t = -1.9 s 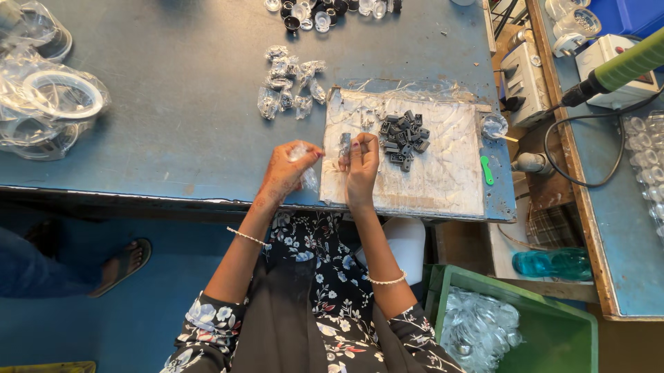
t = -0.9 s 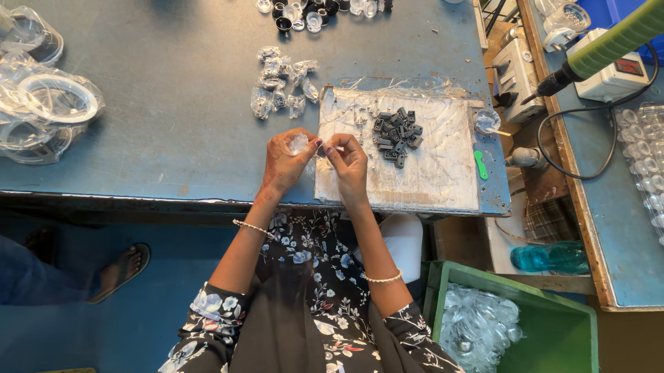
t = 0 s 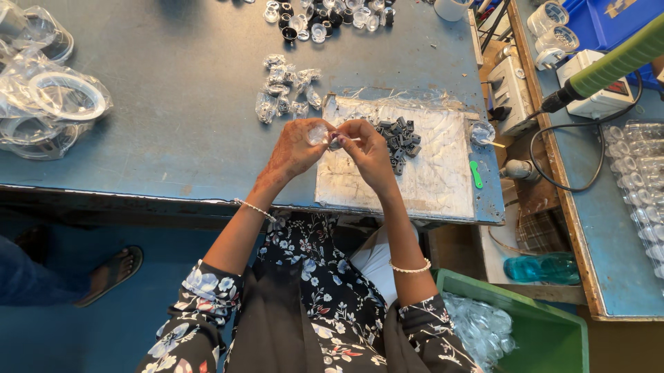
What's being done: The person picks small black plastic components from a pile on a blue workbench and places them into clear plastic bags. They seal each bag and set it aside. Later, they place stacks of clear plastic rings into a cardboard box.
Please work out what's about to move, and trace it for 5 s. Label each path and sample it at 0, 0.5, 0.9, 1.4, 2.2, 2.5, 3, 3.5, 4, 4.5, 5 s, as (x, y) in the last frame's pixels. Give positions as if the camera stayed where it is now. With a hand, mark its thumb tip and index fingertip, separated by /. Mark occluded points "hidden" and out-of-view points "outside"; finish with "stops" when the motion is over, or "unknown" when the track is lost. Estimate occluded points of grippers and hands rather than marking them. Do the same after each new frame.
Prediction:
crumpled wad of clear plastic bags: (317, 135) (331, 123) (336, 127) (331, 115) (342, 118) (339, 113) (343, 111) (346, 118) (342, 114) (345, 115) (344, 109)
small clear packet of parts: (335, 142) (350, 143) (356, 139) (359, 129) (367, 128) (374, 119) (372, 114) (375, 118) (366, 115) stops
left hand: (337, 137)/(337, 132) (347, 131)/(347, 133) (357, 130)/(354, 131) (347, 116)/(350, 122) (357, 124)/(360, 122) (358, 117)/(359, 104) (364, 115)/(363, 108) (366, 122)/(363, 115) (357, 113)/(359, 110) (363, 117)/(366, 115) (364, 111)/(364, 108)
right hand: (340, 139)/(340, 134) (353, 132)/(355, 132) (358, 130)/(361, 128) (388, 117)/(386, 114) (377, 122)/(364, 137) (383, 123)/(377, 126) (382, 115)/(380, 112) (382, 114)/(381, 121) (372, 118)/(372, 115) stops

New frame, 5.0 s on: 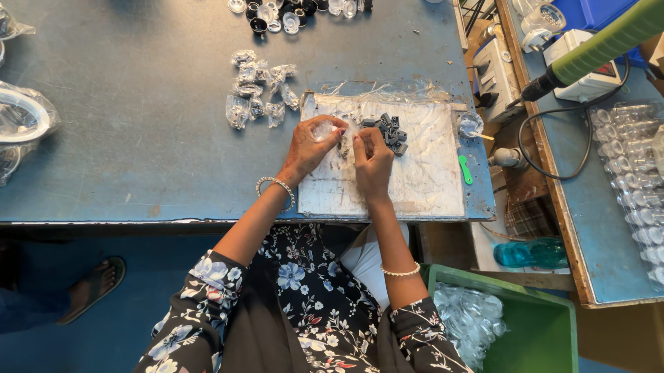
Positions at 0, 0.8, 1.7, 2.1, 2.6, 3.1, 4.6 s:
crumpled wad of clear plastic bags: (323, 131) (313, 138) (344, 201) (342, 195) hidden hidden (270, 168)
small clear packet of parts: (350, 134) (333, 145) hidden hidden hidden hidden hidden
left hand: (345, 133)/(345, 128) (323, 127)/(324, 128) (340, 171)/(347, 174) (347, 175)/(360, 169) (347, 177)/(359, 178) (347, 181)/(361, 184) (289, 164)/(291, 163)
right hand: (357, 137)/(357, 139) (347, 147)/(343, 156) (364, 186)/(350, 169) (351, 196)/(346, 169) (359, 187)/(344, 166) (364, 186)/(357, 158) (302, 171)/(301, 169)

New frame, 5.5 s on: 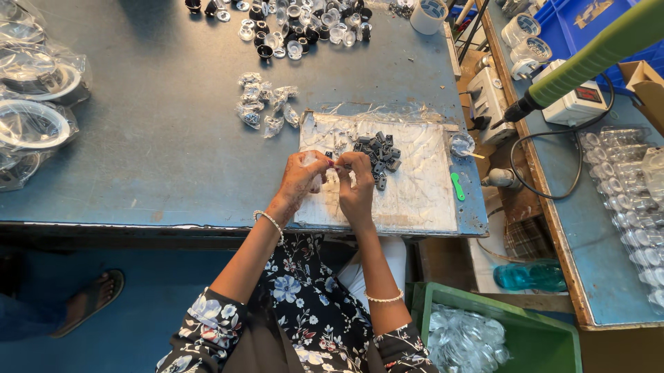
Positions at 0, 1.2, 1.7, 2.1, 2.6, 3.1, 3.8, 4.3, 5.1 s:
crumpled wad of clear plastic bags: (310, 162) (310, 163) (312, 163) (312, 165) (307, 164) (310, 164) (311, 165) (312, 162) (318, 131)
left hand: (328, 161)/(329, 166) (328, 153)/(327, 156) (330, 154)/(327, 159) (329, 155)/(327, 159) (326, 153)/(323, 160) (325, 151)/(322, 162) (327, 152)/(325, 164) (332, 155)/(326, 166) (338, 131)/(330, 137)
right hand: (337, 167)/(340, 164) (365, 136)/(364, 137) (362, 128)/(361, 130) (358, 124)/(358, 125) (389, 113)/(386, 115) (354, 135)/(356, 126) (350, 144)/(346, 131) (343, 142)/(347, 133) (361, 129)/(363, 123)

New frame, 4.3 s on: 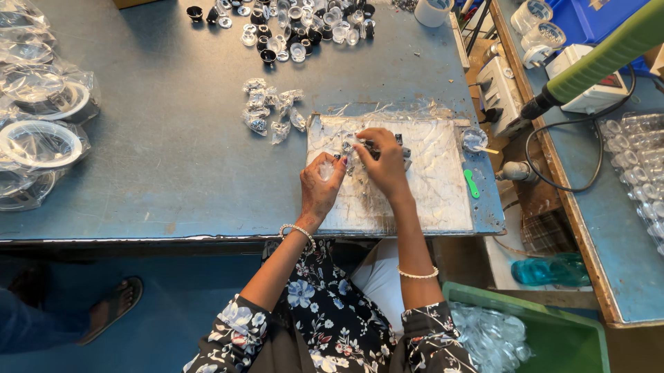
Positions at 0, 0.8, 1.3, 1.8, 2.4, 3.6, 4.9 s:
crumpled wad of clear plastic bags: (325, 170) (329, 137) (335, 144) (333, 143) (333, 142) (333, 146) (333, 139)
left hand: (345, 162)/(339, 173) (350, 136)/(342, 143) (354, 137)/(346, 140) (350, 139)/(342, 142) (350, 138)/(341, 135) (349, 141)/(351, 136) (347, 138)/(347, 134)
right hand: (355, 147)/(359, 137) (373, 133)/(375, 127) (370, 137)/(371, 129) (356, 142)/(360, 131) (353, 145)/(368, 135) (358, 140)/(364, 128) (363, 139)/(362, 131)

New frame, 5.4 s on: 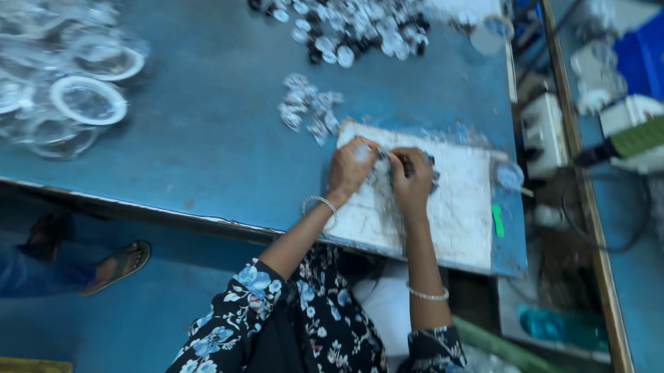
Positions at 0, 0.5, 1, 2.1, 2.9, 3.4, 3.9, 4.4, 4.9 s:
crumpled wad of clear plastic bags: (361, 152) (362, 153) (357, 153) (265, 136) (336, 164) (340, 159) (339, 163) (347, 164) (349, 161)
small clear packet of parts: (331, 121) (331, 121) (331, 121) (325, 119) (359, 172) (363, 171) (367, 172) (373, 173) (375, 164)
left hand: (374, 150)/(372, 146) (379, 153)/(378, 148) (378, 151)/(381, 145) (286, 119)/(283, 104) (349, 171)/(351, 162) (356, 163)/(360, 166) (357, 161)/(362, 160) (368, 172)/(374, 158) (370, 164)/(375, 158)
right hand: (393, 156)/(396, 155) (400, 151)/(403, 150) (409, 149)/(407, 146) (312, 133)/(319, 130) (364, 167)/(363, 163) (378, 172)/(378, 169) (392, 182)/(364, 185) (386, 176)/(384, 178) (386, 168)/(387, 164)

